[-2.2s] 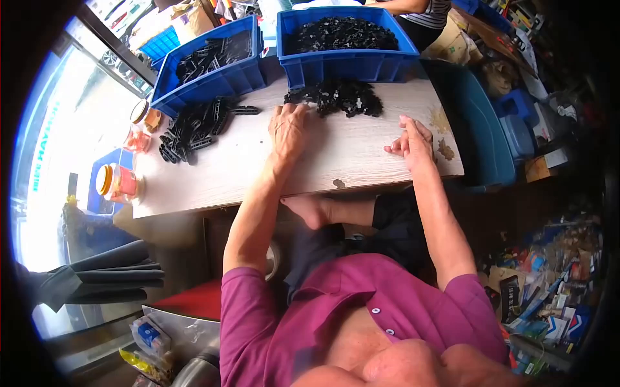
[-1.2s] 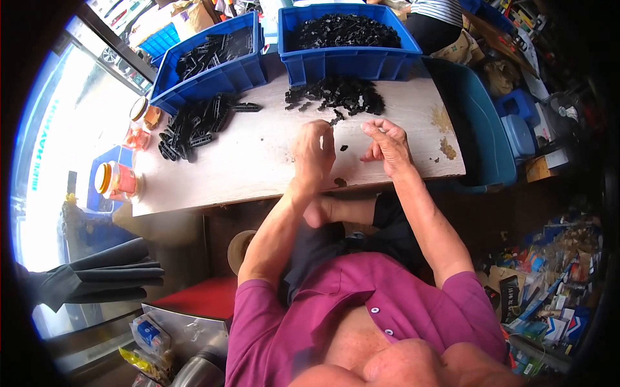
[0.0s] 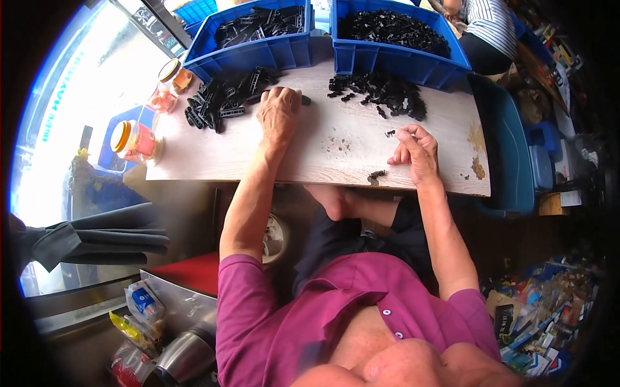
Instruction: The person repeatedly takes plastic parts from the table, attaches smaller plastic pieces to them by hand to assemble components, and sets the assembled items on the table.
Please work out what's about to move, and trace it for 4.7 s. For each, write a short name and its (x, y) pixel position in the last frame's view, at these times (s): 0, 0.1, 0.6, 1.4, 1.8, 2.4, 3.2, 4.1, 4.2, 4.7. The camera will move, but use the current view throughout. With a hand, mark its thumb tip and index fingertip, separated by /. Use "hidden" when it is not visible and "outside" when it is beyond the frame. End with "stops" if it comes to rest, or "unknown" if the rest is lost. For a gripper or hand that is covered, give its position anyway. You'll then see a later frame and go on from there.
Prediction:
long black plastic housing: (299, 99) (297, 100) (301, 125) (357, 128) (369, 132) (376, 135) (412, 123) hidden hidden hidden
small black plastic clip: (390, 134) (388, 134) (389, 133) (390, 122) (376, 127) hidden hidden hidden hidden hidden
small black plastic clip: (379, 173) (379, 173) (379, 173) (379, 173) (379, 173) (379, 173) (375, 174) (381, 158) (378, 157) (382, 152)
left hand: (297, 95)/(293, 96) (295, 94)/(288, 95) (300, 129)/(294, 124) (360, 134)/(356, 122) (377, 137)/(374, 129) (372, 130)/(373, 130) (372, 178)/(369, 168) (377, 164)/(375, 160) (374, 164)/(372, 161) (264, 100)/(259, 97)
right hand: (401, 132)/(399, 135) (398, 132)/(397, 135) (400, 132)/(398, 135) (402, 127)/(399, 122) (385, 127)/(383, 127) (380, 130)/(380, 130) (427, 122)/(425, 139) (387, 156)/(388, 153) (386, 153)/(387, 156) (391, 146)/(391, 151)

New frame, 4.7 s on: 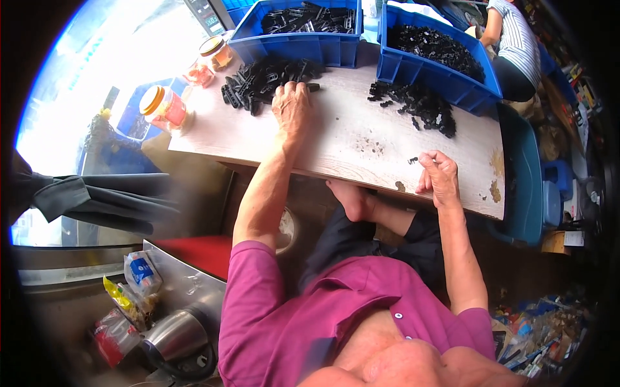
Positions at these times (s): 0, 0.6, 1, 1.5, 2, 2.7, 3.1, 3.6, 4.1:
long black plastic housing: (309, 87) (327, 105) (335, 115) (383, 144) (408, 156) (406, 154) (414, 155) (505, 145) hidden
small black plastic clip: (413, 160) (414, 159) (414, 158) (424, 149) (415, 152) hidden hidden hidden hidden
left hand: (306, 91)/(301, 86) (322, 99)/(314, 96) (333, 124)/(327, 118) (384, 148)/(381, 138) (413, 162)/(411, 154) (403, 149)/(402, 150) (401, 130)/(393, 126) (387, 113)/(385, 111) (401, 137)/(401, 137)
right hand: (422, 156)/(421, 161) (423, 155)/(421, 160) (423, 155)/(422, 160) (434, 148)/(429, 150) (424, 150)/(420, 152) (412, 151)/(414, 164) (426, 152)/(422, 159) (503, 148)/(493, 151) (419, 144)/(417, 141)

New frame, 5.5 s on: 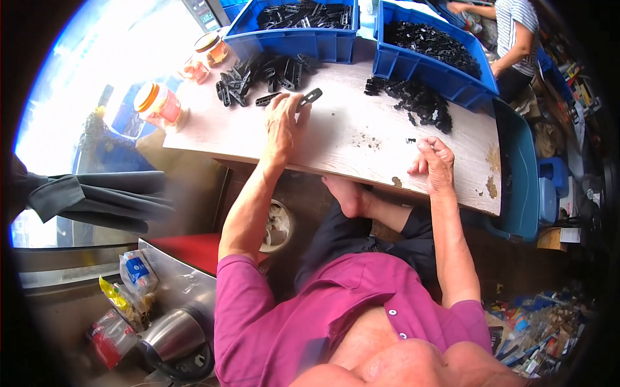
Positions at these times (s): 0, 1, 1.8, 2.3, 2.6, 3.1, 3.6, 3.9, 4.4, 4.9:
long black plastic housing: (308, 99) (400, 148) (405, 145) (407, 150) (436, 146) hidden hidden hidden hidden hidden
long black plastic housing: (267, 99) (267, 99) (267, 99) (267, 99) (267, 99) (267, 99) (267, 99) (267, 99) (274, 96) (272, 111)
left hand: (309, 107)/(303, 97) (405, 154)/(406, 147) (397, 142)/(400, 140) (402, 148)/(403, 144) (396, 114)/(390, 106) (397, 112)/(396, 107) (405, 137)/(405, 138) (409, 141)/(409, 144) (275, 105)/(271, 90) (274, 115)/(266, 108)
right hand: (420, 142)/(419, 145) (416, 147)/(415, 146) (414, 142)/(411, 151) (411, 147)/(413, 154) (446, 145)/(443, 150) (464, 145)/(461, 147) (418, 142)/(416, 141) (419, 145)/(418, 145) (424, 144)/(421, 144) (425, 144)/(422, 144)

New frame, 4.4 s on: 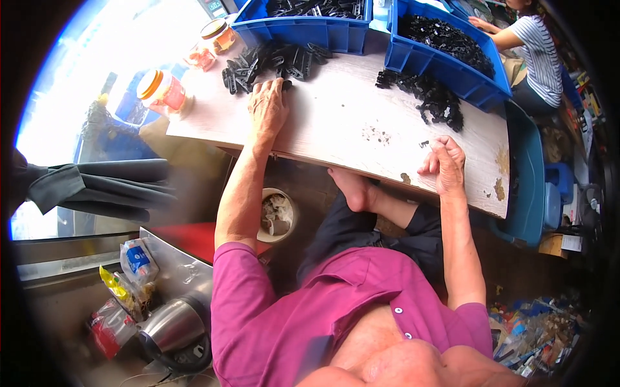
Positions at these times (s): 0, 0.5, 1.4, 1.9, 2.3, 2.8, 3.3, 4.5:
long black plastic housing: (283, 85) (280, 100) (361, 135) (422, 149) (425, 150) (423, 149) (447, 151) hidden
left hand: (283, 94)/(280, 79) (282, 105)/(274, 97) (355, 138)/(360, 122) (424, 154)/(421, 144) (430, 154)/(426, 151) (419, 142)/(418, 144) (420, 122)/(427, 111) (436, 139)/(435, 143)
right hand: (435, 142)/(431, 141) (436, 141)/(433, 141) (434, 143)/(432, 144) (442, 144)/(440, 143) (438, 148)/(435, 147) (430, 143)/(429, 154) (457, 147)/(451, 155) (444, 139)/(442, 143)

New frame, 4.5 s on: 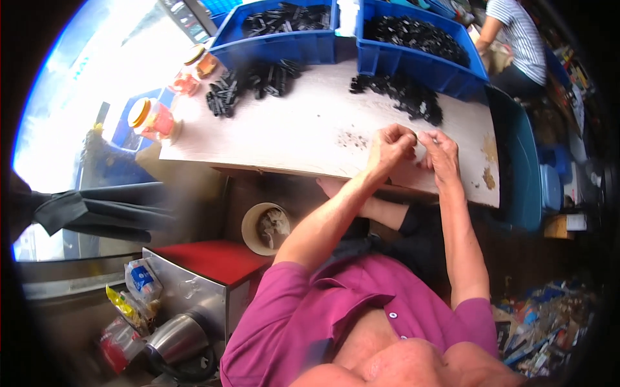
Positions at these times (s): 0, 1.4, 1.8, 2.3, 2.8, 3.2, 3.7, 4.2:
long black plastic housing: hidden (310, 93) (309, 97) (309, 101) (397, 143) (396, 140) (399, 141) (405, 140)
small black plastic clip: (417, 137) (414, 137) (415, 136) (416, 135) (406, 134) (401, 136) hidden hidden
left hand: (412, 136)/(412, 139) (304, 105)/(305, 94) (308, 106)/(306, 93) (308, 108)/(302, 104) (399, 148)/(398, 139) (400, 141)/(402, 137) (393, 135)/(395, 137) (372, 112)/(367, 106)
right hand: (421, 134)/(420, 138) (422, 135)/(423, 139) (423, 135)/(422, 137) (426, 135)/(425, 137) (416, 135)/(414, 134) (410, 137)/(409, 136) (408, 134)/(407, 142) (417, 136)/(415, 146)

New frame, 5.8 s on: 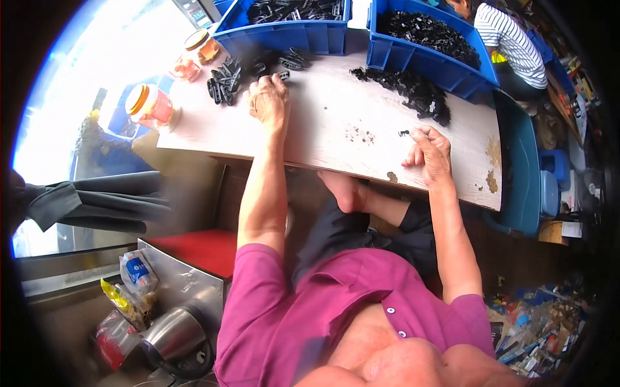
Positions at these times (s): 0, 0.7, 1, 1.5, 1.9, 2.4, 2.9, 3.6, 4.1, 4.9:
long black plastic housing: hidden (299, 81) (296, 80) (357, 115) (369, 123) (379, 129) (389, 134) (411, 141) (411, 143) (426, 135)
left hand: (285, 78)/(280, 77) (306, 86)/(299, 81) (296, 85)/(287, 82) (357, 122)/(350, 112) (371, 128)/(363, 114) (374, 135)/(374, 126) (379, 141)/(378, 130) (411, 139)/(410, 137) (401, 135)/(402, 135) (354, 79)/(354, 74)
right hand: (415, 132)/(414, 134) (417, 133)/(415, 137) (417, 133)/(416, 136) (420, 131)/(418, 134) (422, 131)/(420, 133) (417, 134)/(415, 138) (423, 133)/(421, 136) (420, 138)/(420, 137) (413, 133)/(414, 148) (435, 133)/(435, 147)

